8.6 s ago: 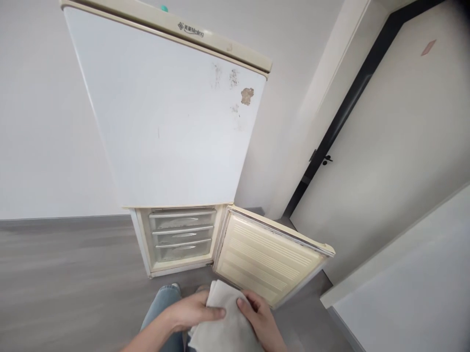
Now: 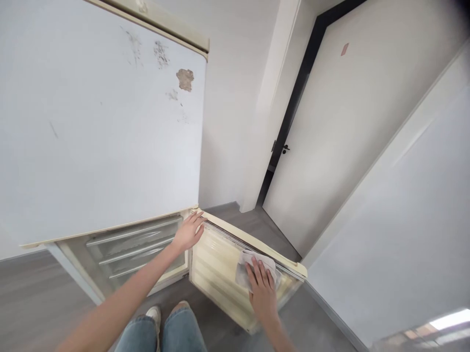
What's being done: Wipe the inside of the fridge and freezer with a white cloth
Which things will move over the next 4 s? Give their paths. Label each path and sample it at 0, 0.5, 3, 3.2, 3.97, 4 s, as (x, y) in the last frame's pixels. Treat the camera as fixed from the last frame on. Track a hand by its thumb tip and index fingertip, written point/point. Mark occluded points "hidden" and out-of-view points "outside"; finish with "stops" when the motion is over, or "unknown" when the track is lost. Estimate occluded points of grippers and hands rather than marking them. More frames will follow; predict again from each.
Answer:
white cleaning cloth: (256, 271) (271, 249) hidden (249, 216) (218, 223) (219, 223)
freezer door with cream ribbed lining: (239, 274) (239, 255) (231, 223) (228, 227) (230, 231) (230, 231)
left hand: (203, 224)/(207, 218) (224, 215)/(221, 215) (219, 207)/(228, 208) (219, 209)/(226, 209) stops
right hand: (252, 286)/(246, 263) (264, 258)/(268, 241) unknown

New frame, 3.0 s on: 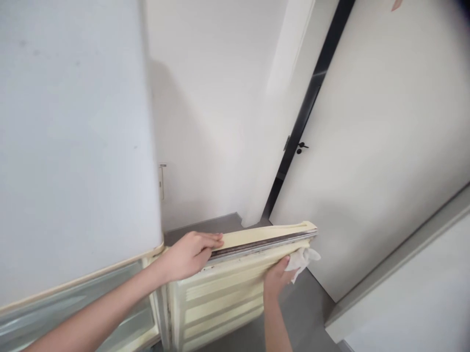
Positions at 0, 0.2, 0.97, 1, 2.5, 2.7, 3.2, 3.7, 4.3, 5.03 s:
white cleaning cloth: hidden (272, 262) (206, 285) (208, 285) (313, 274) (310, 278) (198, 300) (306, 285) (195, 310) (249, 308)
freezer door with cream ribbed lining: (235, 288) (228, 296) (234, 312) (234, 312) (235, 323) (235, 324) (235, 321) (237, 321) (244, 317) (237, 315)
left hand: (209, 249)/(228, 246) (208, 251)/(225, 249) (210, 256)/(223, 256) (210, 257)/(223, 256) (206, 258)/(226, 252) (205, 259)/(226, 253) (211, 258)/(226, 251) (213, 259)/(227, 252) (214, 262)/(229, 254) (216, 267)/(227, 261)

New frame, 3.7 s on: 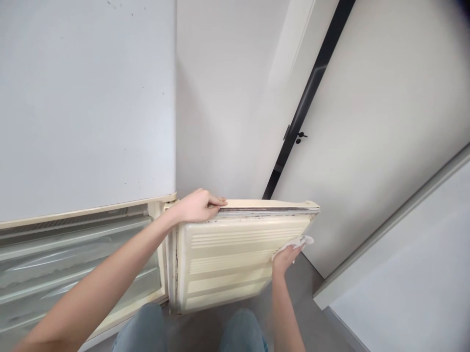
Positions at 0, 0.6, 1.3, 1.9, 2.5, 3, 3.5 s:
white cleaning cloth: (295, 245) (199, 262) (246, 262) (260, 268) (210, 276) (245, 278) (226, 282)
right hand: (293, 246)/(306, 242) (183, 276)/(181, 264) (233, 264)/(251, 258) (248, 270)/(258, 259) (196, 283)/(207, 269) (237, 279)/(253, 272) (231, 275)/(230, 266)

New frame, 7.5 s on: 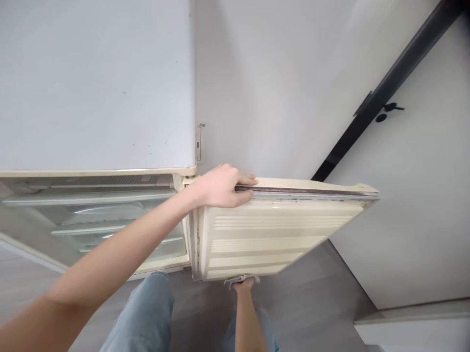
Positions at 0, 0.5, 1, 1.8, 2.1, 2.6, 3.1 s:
white cleaning cloth: (242, 281) (200, 288) (264, 223) (211, 260) (213, 249) (219, 218) (348, 227)
freezer door with cream ribbed lining: (268, 231) (266, 235) (264, 240) (268, 236) (262, 237) (264, 244) (265, 251)
right hand: (251, 264)/(237, 261) (215, 276)/(200, 285) (250, 249)/(262, 228) (203, 270)/(194, 263) unknown

